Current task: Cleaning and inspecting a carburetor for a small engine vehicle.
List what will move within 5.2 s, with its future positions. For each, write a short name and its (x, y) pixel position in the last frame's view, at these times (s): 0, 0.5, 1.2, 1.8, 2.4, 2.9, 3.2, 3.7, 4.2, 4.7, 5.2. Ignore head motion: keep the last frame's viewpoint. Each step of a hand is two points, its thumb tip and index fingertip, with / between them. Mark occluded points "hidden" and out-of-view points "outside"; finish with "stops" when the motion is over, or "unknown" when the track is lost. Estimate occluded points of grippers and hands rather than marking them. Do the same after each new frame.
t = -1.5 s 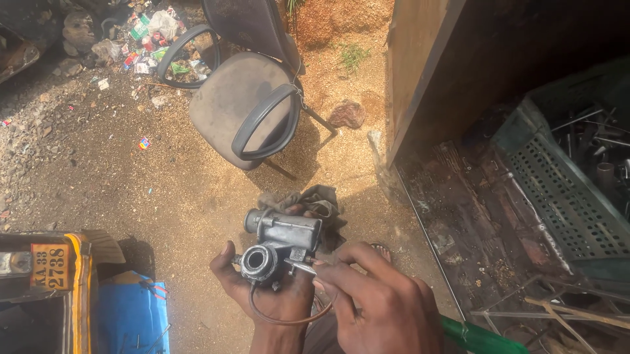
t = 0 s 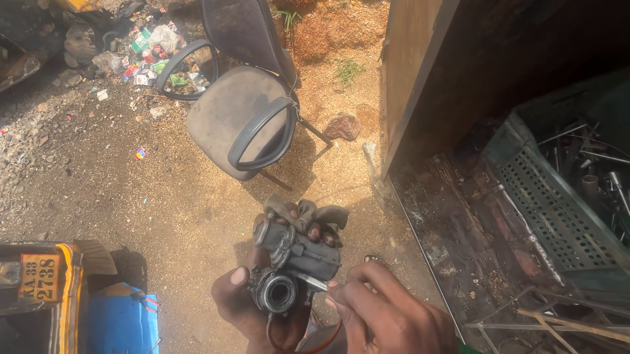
silver metal carburetor with hose: (291, 265) (307, 265) (309, 261) (310, 265) (309, 285) (309, 292) (322, 291) (306, 293) (317, 307) (346, 307) (350, 295)
green-handled screwdriver: (394, 321) (421, 316) (428, 322) (415, 288) (448, 305) (381, 328) (412, 338) (432, 305) (422, 338) (433, 349) (443, 345)
grey rag: (310, 216) (340, 230) (336, 227) (334, 226) (351, 238) (338, 234) (352, 240) (343, 242) (320, 227) stops
left hand: (234, 269)/(285, 212) (249, 258)/(304, 226) (255, 252)/(306, 224) (262, 250)/(313, 228) (256, 269)/(336, 229) (267, 300)/(327, 238) (279, 287)/(338, 244) (258, 286)/(322, 241) (316, 343)/(338, 265) (355, 352)/(352, 274) (379, 348)/(354, 262)
right hand: (347, 310)/(339, 300) (340, 293)/(337, 290) (361, 292)/(344, 265) (357, 278)/(353, 276) (391, 270)/(390, 265) outside/(354, 316) (365, 336)/(346, 314) (401, 294)/(401, 285) outside/(387, 339) outside/(390, 353) outside/(388, 326)

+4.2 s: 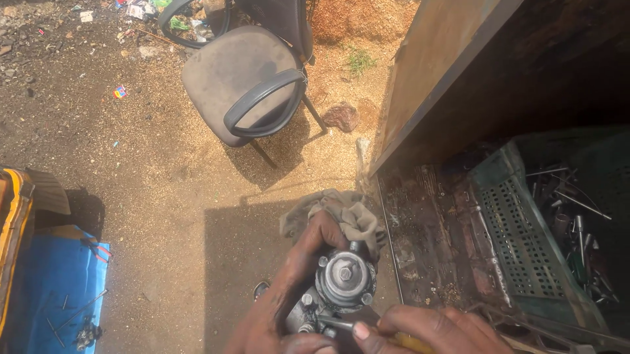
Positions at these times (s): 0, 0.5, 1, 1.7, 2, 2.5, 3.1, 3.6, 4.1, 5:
silver metal carburetor with hose: (335, 297) (357, 301) (357, 290) (355, 284) (359, 292) (374, 290) (369, 284) (347, 276) (310, 282) (365, 276)
green-handled screwdriver: (404, 340) (414, 351) (427, 347) (473, 348) (467, 349) (435, 351) (450, 344) (468, 326) (445, 328) (437, 335)
grey rag: (345, 214) (338, 214) (330, 212) (335, 214) (341, 220) (348, 220) (327, 210) (327, 212) (356, 233) (319, 218)
left hand: (343, 333)/(352, 256) (373, 346)/(359, 269) (392, 344)/(357, 258) (380, 340)/(357, 248) (382, 344)/(364, 255) outside/(384, 257) (407, 352)/(371, 252) (375, 327)/(343, 241) (286, 307)/(322, 224) (405, 338)/(363, 239)
right hand: outside/(369, 339) outside/(373, 353) outside/(375, 326) (423, 337)/(403, 316) (426, 349)/(402, 320) (415, 351)/(405, 321) outside/(410, 324) (444, 313)/(433, 289) (409, 305)/(402, 288) (415, 346)/(403, 309)

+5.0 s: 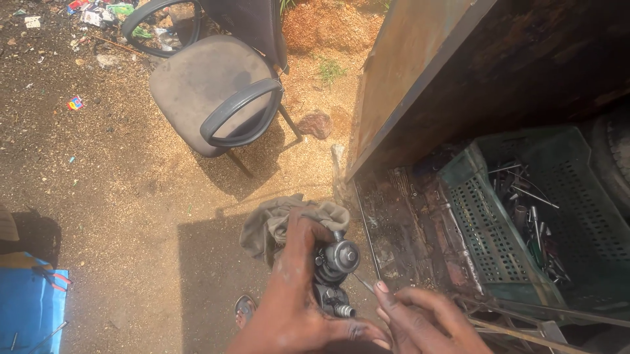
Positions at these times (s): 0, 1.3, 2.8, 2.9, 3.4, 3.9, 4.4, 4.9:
silver metal carburetor with hose: (333, 274) (251, 314) (205, 305) (205, 304) (203, 300) (189, 312) (194, 317) (213, 320)
green-handled screwdriver: (408, 325) (401, 337) (305, 331) (303, 332) (305, 335) (291, 349) (294, 351) (307, 342)
grey rag: (283, 221) (311, 248) (251, 250) (253, 251) (254, 245) (251, 257) (260, 269) (264, 258)
left hand: (374, 330)/(330, 238) (258, 246)/(277, 254) (141, 325)/(218, 251) (149, 323)/(220, 251) (127, 326)/(221, 249) (122, 332)/(216, 267) (106, 331)/(215, 268) (167, 344)/(222, 270)
right hand: (390, 339)/(375, 304) (358, 319)/(350, 293) (287, 326)/(263, 301) (281, 323)/(262, 299) (267, 324)/(259, 299) (258, 333)/(246, 308) (258, 342)/(247, 323) (290, 324)/(288, 307)

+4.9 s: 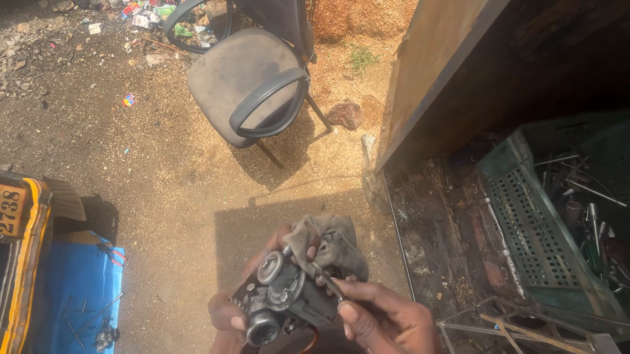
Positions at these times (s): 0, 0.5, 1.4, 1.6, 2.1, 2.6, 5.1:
silver metal carburetor with hose: (283, 297) (294, 309) (290, 307) (287, 310) (272, 305) (285, 304) (305, 303)
green-handled screwdriver: (362, 329) (432, 333) (383, 328) (374, 327) (386, 323) (399, 335) (444, 331)
grey rag: (333, 243) (339, 248) (343, 252) (340, 256) (329, 245) (338, 245) (357, 248)
left hand: (245, 313)/(291, 250) (246, 315)/(305, 246) (260, 319)/(310, 252) (257, 319)/(313, 251) (242, 310)/(296, 254) (252, 312)/(300, 252) outside/(319, 282)
right hand: (346, 309)/(343, 292) (394, 308)/(384, 287) (335, 320)/(321, 294) (337, 318)/(322, 288) (324, 306)/(310, 282) (332, 340)/(309, 303) (361, 307)/(340, 278)

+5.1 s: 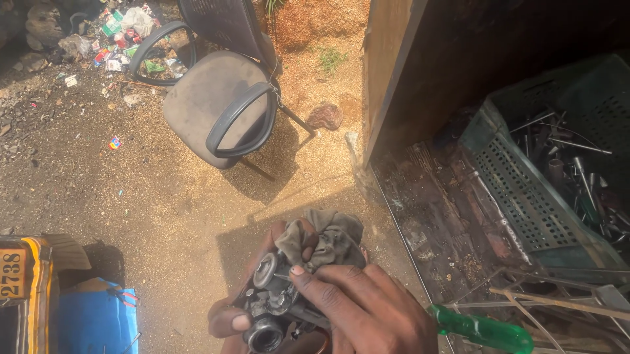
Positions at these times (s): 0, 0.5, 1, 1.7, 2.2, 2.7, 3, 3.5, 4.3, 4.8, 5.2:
silver metal carburetor with hose: (277, 300) (281, 299) (297, 291) (315, 280) (336, 270) (312, 286) (306, 270) (299, 272) (313, 287) (318, 282) (318, 281)
green-handled screwdriver: (408, 310) (404, 305) (383, 314) (448, 306) (373, 279) (375, 285) (377, 289) (379, 295) (386, 306) (403, 310) (404, 319)
grey rag: (325, 240) (331, 236) (278, 217) (256, 226) (258, 227) (261, 228) (264, 228) (267, 229) (273, 238) (276, 244) (287, 250)
left hand: outside/(292, 278) (246, 310)/(297, 245) (322, 310)/(305, 243) (342, 297)/(312, 243) (347, 318)/(318, 235) (314, 326)/(333, 240) (312, 300)/(310, 226) (320, 308)/(306, 236) (326, 324)/(329, 247) (333, 320)/(330, 250) (332, 315)/(329, 246)
right hand: (327, 297)/(303, 271) (330, 288)/(309, 267) (361, 290)/(340, 262) (395, 305)/(365, 269) (323, 281)/(332, 242) (313, 260)/(308, 237) (359, 249)/(356, 238) (327, 259)/(332, 261) (334, 266)/(343, 268) (340, 270)/(344, 271) (342, 274)/(348, 280)

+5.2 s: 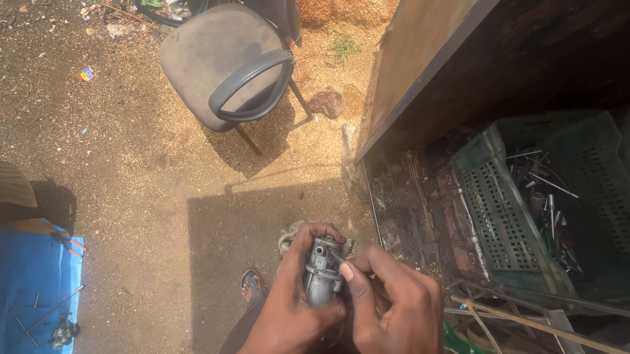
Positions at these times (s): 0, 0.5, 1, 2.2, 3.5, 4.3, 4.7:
silver metal carburetor with hose: (324, 272) (327, 280) (339, 294) (325, 261) (326, 255) (333, 259) (320, 261)
green-handled screwdriver: (413, 315) (482, 305) (482, 269) (421, 325) (398, 320) (396, 323) (430, 288)
grey rag: (291, 237) (298, 230) (337, 230) (274, 210) (286, 211) (304, 226) (294, 228)
left hand: (339, 308)/(336, 236) (338, 319)/(341, 245) (348, 341)/(362, 265) (341, 278)/(328, 227) (345, 262)/(306, 208) (337, 256)/(264, 209) (332, 255)/(240, 204)
right hand: (349, 266)/(354, 273) (368, 279)/(369, 271) (379, 292)/(371, 280) (360, 272)/(362, 274) (346, 276)/(347, 275) (350, 278)/(353, 279) (376, 253)/(378, 258)

